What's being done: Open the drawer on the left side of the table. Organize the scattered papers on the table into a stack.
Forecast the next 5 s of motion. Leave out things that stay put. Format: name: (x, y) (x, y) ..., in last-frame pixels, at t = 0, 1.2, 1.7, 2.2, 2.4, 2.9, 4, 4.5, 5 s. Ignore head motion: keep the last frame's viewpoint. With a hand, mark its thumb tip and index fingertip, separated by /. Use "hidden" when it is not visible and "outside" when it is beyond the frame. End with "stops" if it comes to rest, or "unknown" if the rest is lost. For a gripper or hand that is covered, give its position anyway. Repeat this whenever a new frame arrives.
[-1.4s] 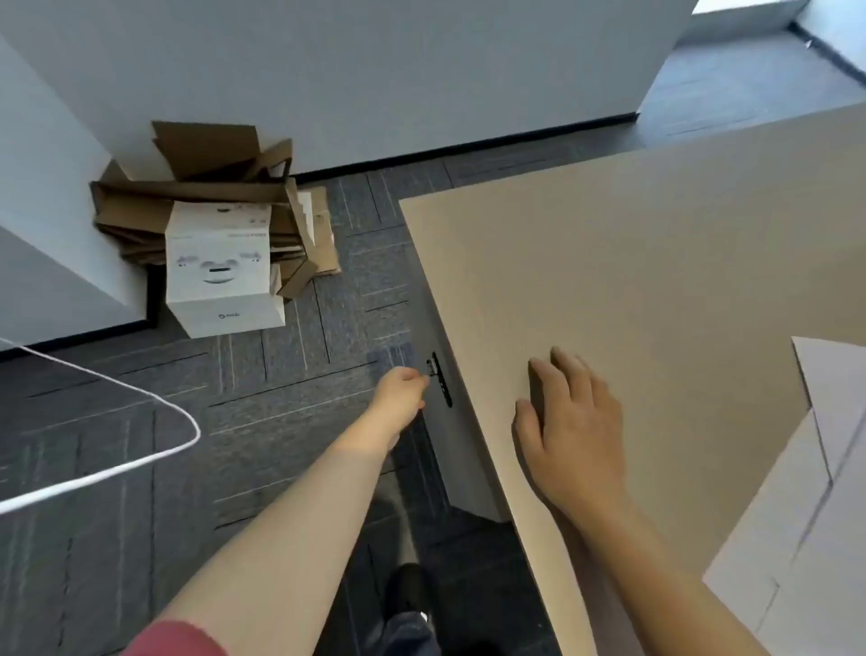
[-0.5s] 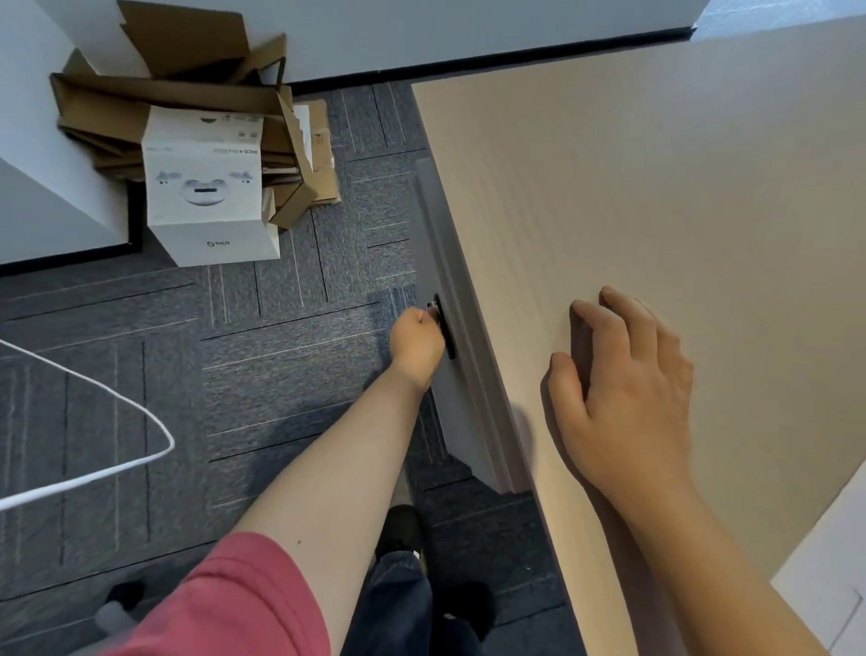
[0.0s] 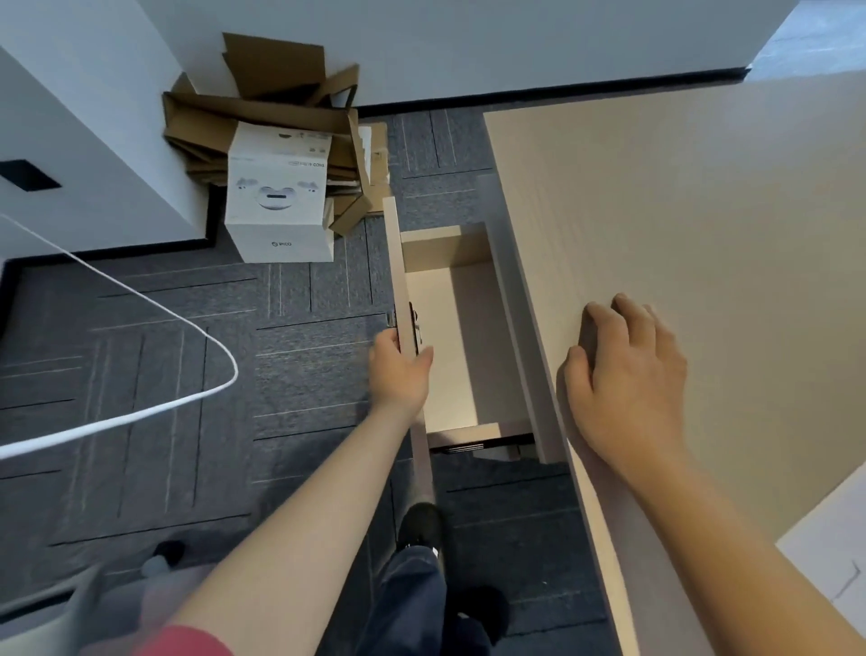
light wooden drawer: (453, 338) (413, 325) stops
stack of white paper sheets: (832, 548) (832, 548) (832, 548) outside outside outside outside outside outside
left hand: (423, 346)/(406, 332) (472, 313)/(487, 295) outside outside outside outside outside outside outside
right hand: (580, 349)/(592, 311) (781, 391)/(742, 347) outside outside outside outside outside outside outside

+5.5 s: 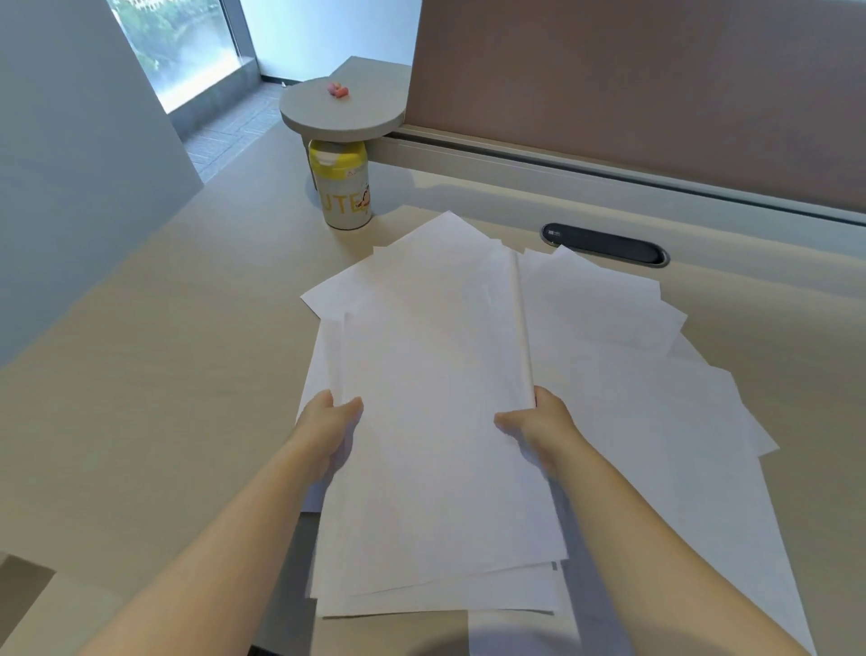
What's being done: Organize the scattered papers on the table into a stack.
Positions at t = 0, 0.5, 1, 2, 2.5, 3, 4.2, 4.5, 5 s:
stack of white paper sheets: (433, 426) (485, 407) (568, 459) (572, 408) (539, 362) (524, 383) (514, 443) (532, 456) (582, 485)
left hand: (356, 399)/(356, 404) (401, 380)/(394, 368) (458, 419)/(438, 430) (461, 373)/(462, 378) (447, 310)/(444, 323) (435, 342)/(415, 341) (409, 424)/(386, 421) (445, 422)/(434, 413) (510, 454)/(492, 446)
right hand: (497, 420)/(501, 398) (540, 390)/(551, 364) (633, 439)/(675, 408) (645, 382)/(637, 374) (625, 354)/(630, 355) (605, 357)/(621, 342) (580, 413)/(612, 377) (565, 399)/(579, 365) (602, 436)/(603, 428)

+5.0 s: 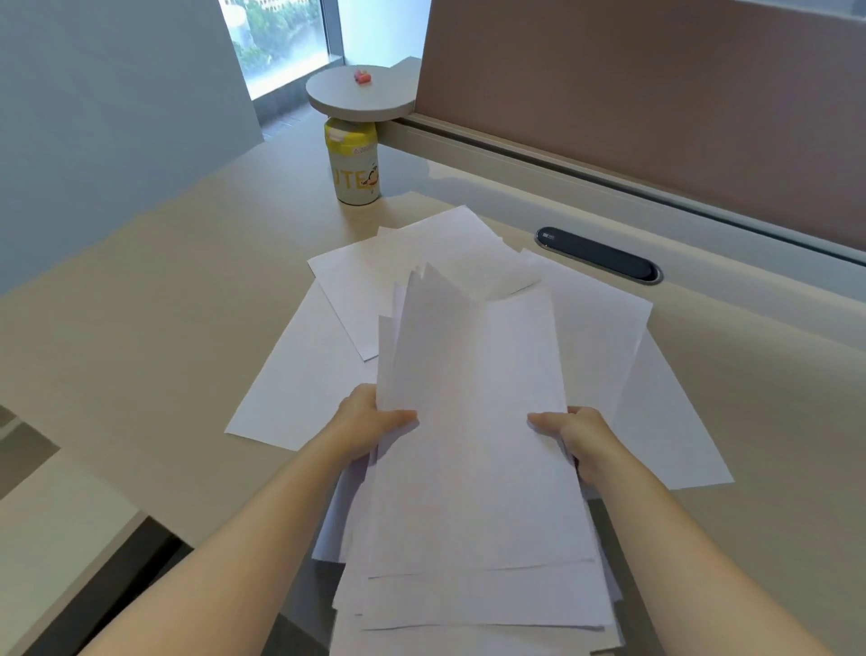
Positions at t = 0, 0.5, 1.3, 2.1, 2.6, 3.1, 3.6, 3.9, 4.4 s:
stack of white paper sheets: (474, 453) (492, 459) (446, 435) (434, 325) (411, 310) (450, 337) (469, 334) (483, 370) (488, 409)
left hand: (422, 416)/(415, 410) (393, 397)/(381, 402) (356, 384)/(353, 391) (364, 310)/(363, 310) (360, 257)/(346, 261) (386, 301)/(364, 284) (406, 288)/(392, 299) (425, 326)/(399, 328) (432, 381)/(417, 379)
right hand: (524, 424)/(537, 422) (574, 423)/(566, 426) (524, 410)/(512, 385) (489, 331)/(493, 320) (454, 298)/(467, 304) (517, 313)/(543, 316) (532, 318)/(537, 308) (555, 344)/(557, 335) (559, 405)/(560, 393)

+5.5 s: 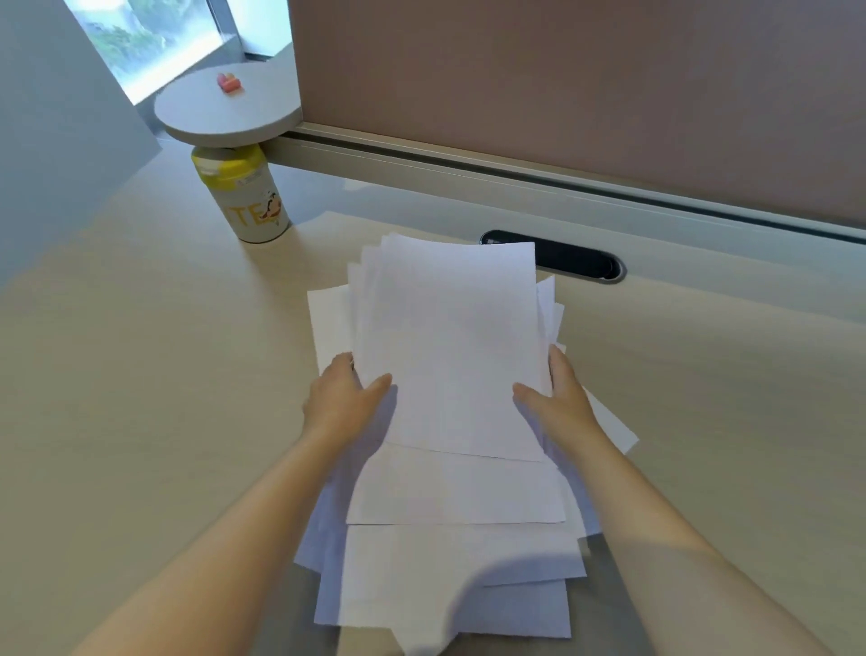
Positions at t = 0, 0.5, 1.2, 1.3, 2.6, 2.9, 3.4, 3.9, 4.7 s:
stack of white paper sheets: (457, 419) (447, 442) (419, 432) (414, 442) (470, 432) (469, 432) (496, 400) (417, 299) (308, 271)
left hand: (386, 370)/(349, 358) (362, 401)/(320, 413) (316, 403)/(309, 397) (314, 408)/(307, 402) (392, 373)/(387, 379) (388, 382)/(377, 383) (405, 390)/(414, 376) (294, 357)/(287, 346) (214, 330)/(203, 297)
right hand: (508, 379)/(542, 342) (519, 406)/(537, 396) (618, 404)/(610, 406) (605, 407)/(600, 414) (573, 383)/(589, 356) (578, 391)/(589, 399) (581, 372)/(580, 370) (516, 337)/(509, 309) (424, 301)/(436, 272)

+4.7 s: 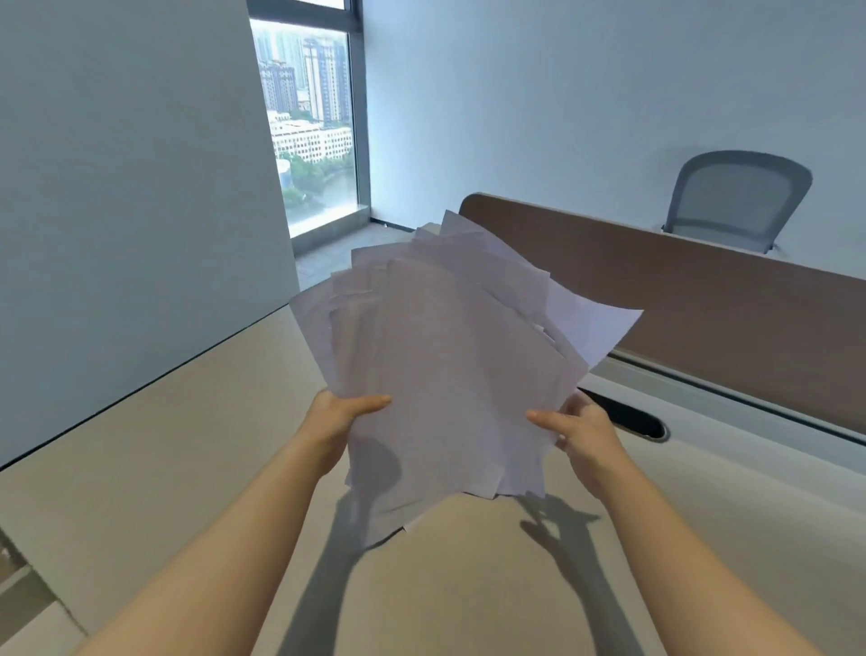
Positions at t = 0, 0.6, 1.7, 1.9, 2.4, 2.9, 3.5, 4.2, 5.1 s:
stack of white paper sheets: (453, 379) (461, 351) (450, 354) (449, 359) (456, 341) (449, 359) (459, 344) (462, 363) (471, 367)
left hand: (388, 402)/(388, 381) (383, 353)/(380, 332) (386, 346)/(394, 323) (395, 352)/(394, 324) (386, 348)/(388, 325) (399, 315)/(398, 293) (407, 335)/(402, 309) (414, 365)/(413, 341) (413, 414)/(414, 405)
right hand: (521, 412)/(531, 396) (537, 365)/(546, 341) (506, 348)/(513, 325) (505, 358)/(515, 342) (507, 352)/(515, 334) (498, 337)/(505, 314) (508, 359)/(519, 338) (499, 382)/(504, 366) (485, 419)/(492, 409)

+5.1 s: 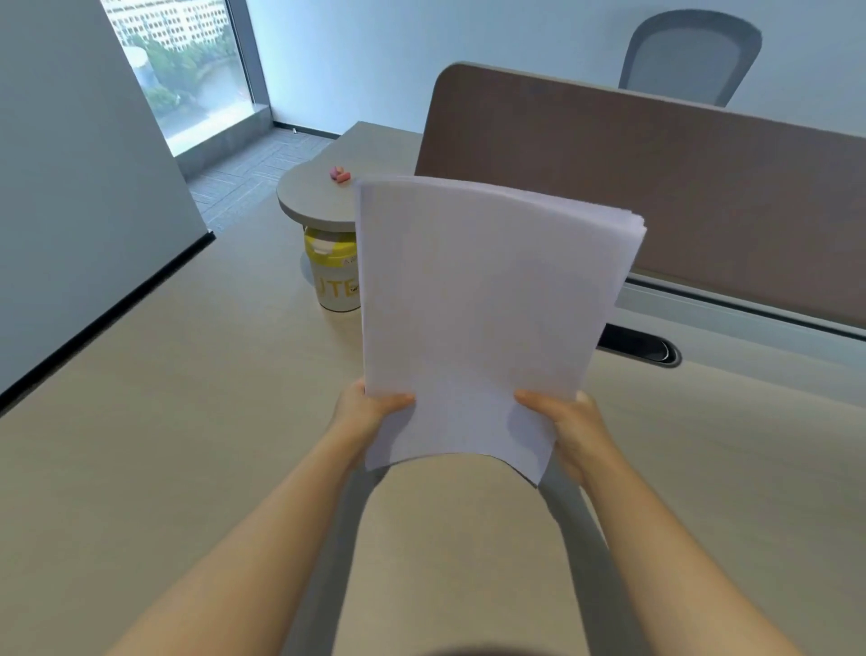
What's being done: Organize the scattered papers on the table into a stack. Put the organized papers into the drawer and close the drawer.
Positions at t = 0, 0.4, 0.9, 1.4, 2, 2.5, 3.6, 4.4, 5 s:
stack of white paper sheets: (480, 325) (416, 370) (398, 390) (386, 364) (383, 378) (260, 455) outside outside outside
left hand: (413, 397)/(410, 381) (324, 350)/(336, 351) (255, 367)/(201, 333) (271, 371)/(262, 337) (273, 413)/(270, 394) (79, 541)/(92, 513) outside outside outside
right hand: (512, 393)/(516, 376) (511, 343)/(568, 278) (511, 380)/(508, 353) (485, 380)/(487, 357) (462, 400)/(464, 379) (392, 401)/(372, 381) outside/(26, 638) outside outside

